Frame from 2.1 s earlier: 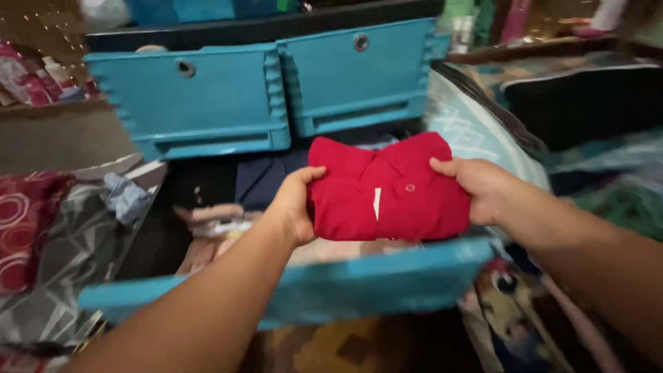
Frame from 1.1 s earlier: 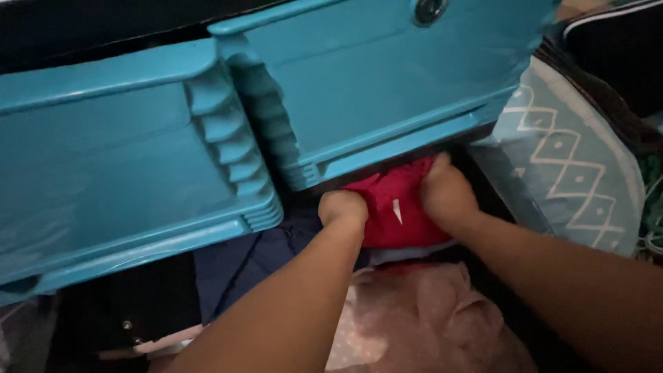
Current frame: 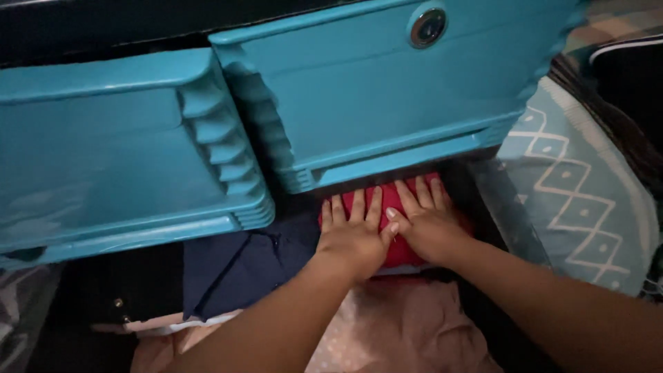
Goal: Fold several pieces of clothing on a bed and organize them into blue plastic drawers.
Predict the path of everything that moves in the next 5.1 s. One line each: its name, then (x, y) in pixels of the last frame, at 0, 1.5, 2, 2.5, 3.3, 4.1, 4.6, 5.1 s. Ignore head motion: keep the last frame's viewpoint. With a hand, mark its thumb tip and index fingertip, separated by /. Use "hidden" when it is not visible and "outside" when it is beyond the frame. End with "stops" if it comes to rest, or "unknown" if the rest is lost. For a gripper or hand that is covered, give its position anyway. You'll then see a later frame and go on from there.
folded red polo shirt: (390, 212) (435, 278) stops
left hand: (393, 225)/(375, 188) (309, 346)/(309, 296) (324, 350)/(320, 295) outside/(404, 322) (375, 340)/(346, 285) (321, 354)/(320, 289) (203, 326)/(197, 282) (205, 318)/(205, 268)
right hand: (391, 214)/(402, 179) (376, 299)/(397, 265) (392, 283)/(411, 241) (415, 286)/(401, 247) (413, 307)/(411, 245) (410, 296)/(403, 252) (238, 358)/(244, 287) (248, 322)/(263, 262)

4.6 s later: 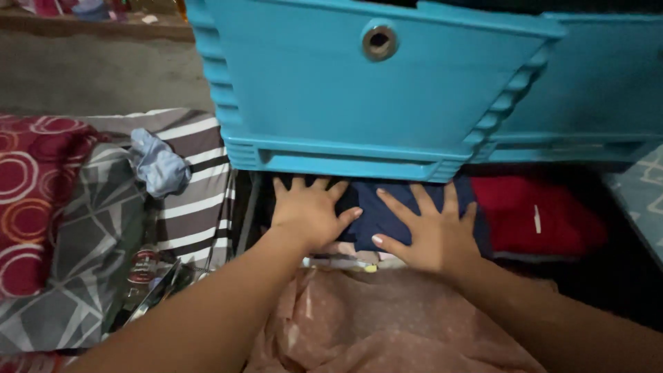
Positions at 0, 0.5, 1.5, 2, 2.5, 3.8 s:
left hand: (355, 211)/(341, 179) (354, 206)/(345, 170) outside unknown
right hand: (376, 243)/(380, 191) (374, 221)/(380, 179) outside unknown

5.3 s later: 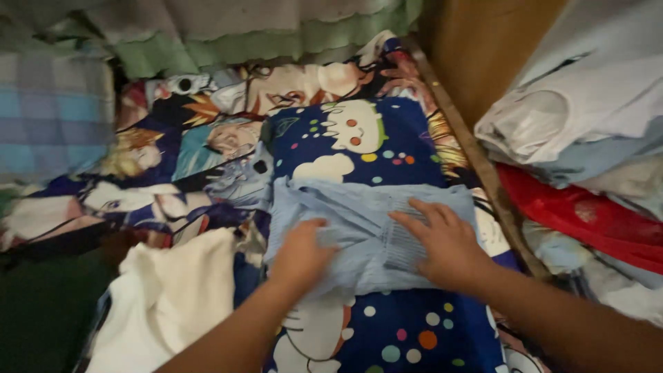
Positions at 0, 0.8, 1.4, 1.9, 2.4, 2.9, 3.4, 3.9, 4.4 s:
light blue knit sweater vest: (371, 236) (446, 245) (432, 236) (457, 231) (441, 222) (431, 223) (431, 220) (435, 215) (433, 213)
left hand: (334, 246)/(321, 222) (347, 275)/(334, 261) (317, 280)/(307, 258) (310, 266)/(307, 245) (295, 265)/(282, 250) (280, 279)/(269, 277) (271, 286)/(263, 286) (257, 270)/(256, 266) (285, 212)/(284, 180)
right hand: (424, 268)/(394, 211) outside (522, 280)/(498, 234) (528, 138)/(528, 127) (458, 241)/(438, 215) (479, 217)/(491, 217) (485, 236)/(480, 208) (523, 221)/(534, 199) (472, 180)/(463, 151)

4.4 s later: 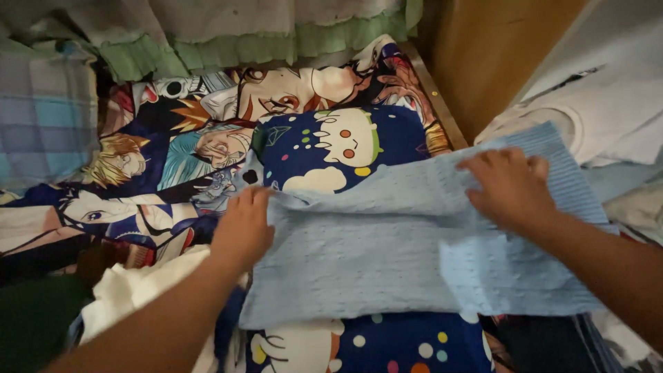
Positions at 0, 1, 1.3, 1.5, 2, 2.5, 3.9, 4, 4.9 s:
light blue knit sweater vest: (430, 236) (424, 259) (426, 260) (427, 262) (424, 258) (427, 255) (435, 249) (441, 252) (444, 250)
left hand: (269, 230)/(269, 194) (246, 235)/(254, 225) (243, 272)/(257, 260) (245, 265)/(256, 253) (274, 226)/(259, 211) (265, 223)/(256, 213) (264, 252)/(246, 227) (264, 260)/(249, 235) (264, 286)/(260, 291)
right hand: (471, 198)/(462, 167) (557, 188)/(541, 175) (578, 260)/(561, 245) (575, 268)/(552, 249) (575, 261)/(560, 249) (550, 235)/(555, 228) (426, 297)/(410, 274) (432, 302)/(425, 283) (421, 301)/(399, 274)

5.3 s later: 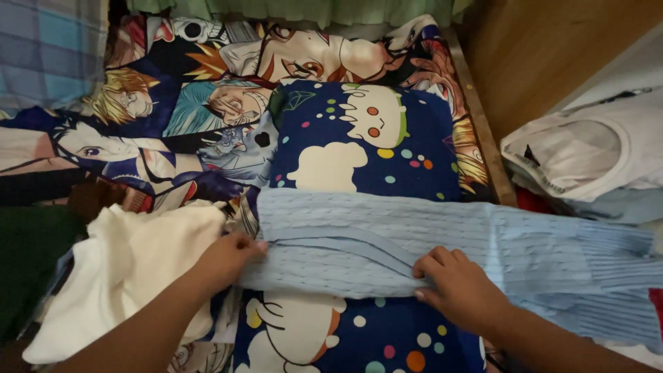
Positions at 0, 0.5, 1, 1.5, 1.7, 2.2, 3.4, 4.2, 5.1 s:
light blue knit sweater vest: (456, 247) (453, 244) (449, 242) (419, 238) (424, 238) (440, 249) (476, 249) (482, 249) (356, 221)
left hand: (261, 248)/(252, 247) (260, 262)/(249, 248) (273, 244)/(268, 232) (266, 227)/(265, 207) (258, 235)/(247, 228) (261, 215)/(258, 213) (433, 280)/(436, 272) (440, 293)/(444, 262) (299, 199)/(297, 182)
right hand: (421, 298)/(416, 274) (418, 296)/(415, 277) (397, 283)/(391, 256) (366, 242)/(350, 227) (364, 253)/(349, 237) (435, 221)/(428, 194) outside/(656, 280) outside (391, 232)/(390, 186)

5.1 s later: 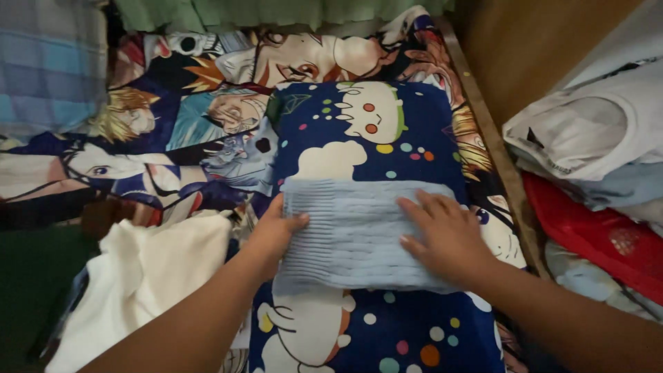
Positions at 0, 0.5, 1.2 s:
light blue knit sweater vest: (368, 234) (385, 242) (376, 247)
left hand: (309, 217)/(306, 199) (332, 213)/(298, 185) (300, 215)/(286, 196)
right hand: (405, 244)/(399, 197) (443, 212)/(445, 187) (428, 221)/(440, 198)

